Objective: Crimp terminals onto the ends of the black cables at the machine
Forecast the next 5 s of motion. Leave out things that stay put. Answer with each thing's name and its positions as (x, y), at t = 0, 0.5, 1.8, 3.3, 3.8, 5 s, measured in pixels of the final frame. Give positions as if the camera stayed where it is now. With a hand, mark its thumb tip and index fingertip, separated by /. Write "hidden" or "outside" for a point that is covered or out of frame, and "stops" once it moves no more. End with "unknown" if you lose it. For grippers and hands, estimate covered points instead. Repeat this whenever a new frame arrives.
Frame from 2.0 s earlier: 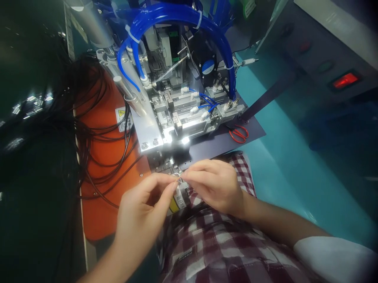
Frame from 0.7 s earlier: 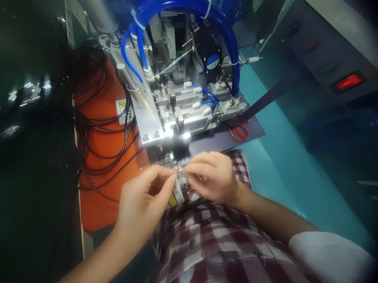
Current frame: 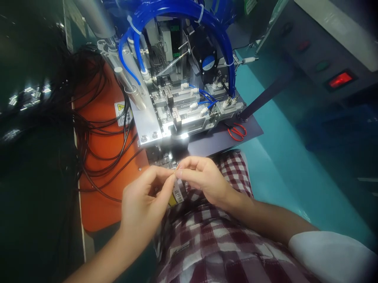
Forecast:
black cable with stripped wire ends: (175, 172) (176, 171) (178, 171) (180, 182) (173, 169) (172, 165)
left hand: (175, 177)/(175, 179) (176, 176)/(175, 177) (178, 177)/(177, 179) (183, 183)/(177, 188) (172, 169)/(168, 177) (168, 175)/(171, 174)
right hand: (170, 174)/(179, 174) (179, 171)/(180, 176) (176, 173)/(182, 172) (179, 181)/(178, 180) (171, 173)/(176, 172) (181, 166)/(178, 171)

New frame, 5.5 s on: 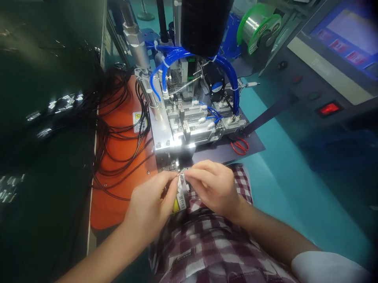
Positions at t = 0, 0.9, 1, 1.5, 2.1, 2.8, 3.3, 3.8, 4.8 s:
black cable with stripped wire ends: (180, 175) (182, 173) (181, 171) (183, 174) (188, 182) (187, 187) (177, 172) (179, 174) (182, 178)
left hand: (178, 181)/(179, 184) (180, 176)/(179, 183) (178, 172)/(177, 183) (181, 179)/(182, 184) (183, 186)/(186, 189) (186, 193)/(190, 195) (178, 172)/(174, 175) (181, 173)/(176, 173) (184, 176)/(179, 184)
right hand: (189, 176)/(182, 176) (182, 176)/(186, 178) (183, 175)/(186, 174) (189, 172)/(187, 176) (198, 181)/(197, 185) (199, 178)/(201, 187) (178, 174)/(184, 182) (180, 175)/(185, 183) (184, 182)/(188, 188)

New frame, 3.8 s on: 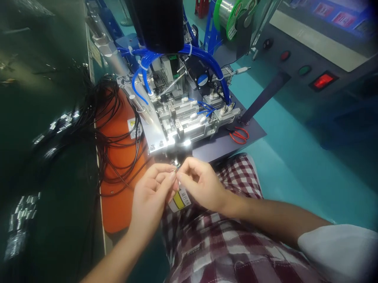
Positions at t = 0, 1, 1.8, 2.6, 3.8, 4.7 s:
black cable with stripped wire ends: (176, 172) (180, 176) (186, 178) (183, 172) (179, 174) (168, 168)
left hand: (177, 171)/(174, 172) (180, 173)/(178, 182) (187, 182)/(184, 182) (184, 176)/(179, 177) (181, 175)/(177, 182) (168, 167)/(166, 175)
right hand: (177, 173)/(182, 180) (182, 180)/(187, 184) (189, 171)/(193, 175) (183, 172)/(188, 174) (179, 171)/(184, 172) (169, 162)/(171, 167)

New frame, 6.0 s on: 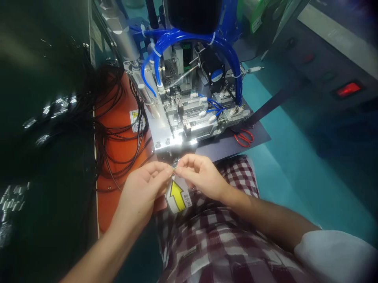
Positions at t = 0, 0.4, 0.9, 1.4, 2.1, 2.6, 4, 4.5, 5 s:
black cable with stripped wire ends: (174, 170) (175, 170) (179, 167) (180, 161) stops
left hand: (176, 167)/(172, 178) (178, 170)/(173, 178) (175, 172)/(176, 171) (166, 169)/(178, 164) stops
right hand: (175, 169)/(180, 172) (176, 168)/(182, 175) (181, 162)/(189, 170) (181, 156)/(187, 164) stops

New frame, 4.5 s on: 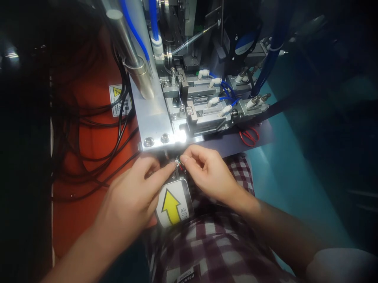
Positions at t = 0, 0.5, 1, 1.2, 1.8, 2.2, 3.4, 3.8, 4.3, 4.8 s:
left hand: (156, 179)/(175, 167) (156, 178)/(174, 166) (154, 178)/(172, 165) (152, 179)/(172, 165) (153, 180)/(172, 165) (151, 183)/(171, 165) (151, 182)/(171, 165) (153, 181)/(172, 166) (149, 183)/(171, 166) (148, 183)/(173, 166)
right hand: (182, 157)/(189, 169) (181, 158)/(186, 169) (181, 158)/(186, 168) (181, 160)/(184, 169) (178, 158)/(188, 168) (187, 154)/(185, 166) stops

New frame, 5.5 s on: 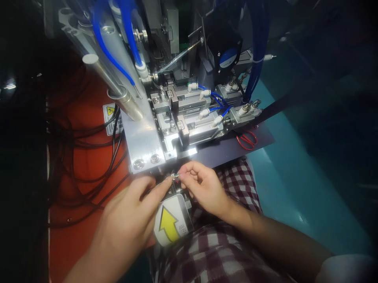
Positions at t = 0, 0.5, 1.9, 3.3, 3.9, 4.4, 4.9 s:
left hand: (149, 199)/(168, 181) (151, 197)/(167, 180) (148, 196)/(168, 180) (153, 195)/(167, 181) stops
right hand: (176, 176)/(179, 177) (176, 178)/(181, 180) (178, 173)/(181, 179) (174, 174)/(175, 181) (174, 182)/(179, 188) (180, 177)/(180, 186) (184, 172)/(188, 177)

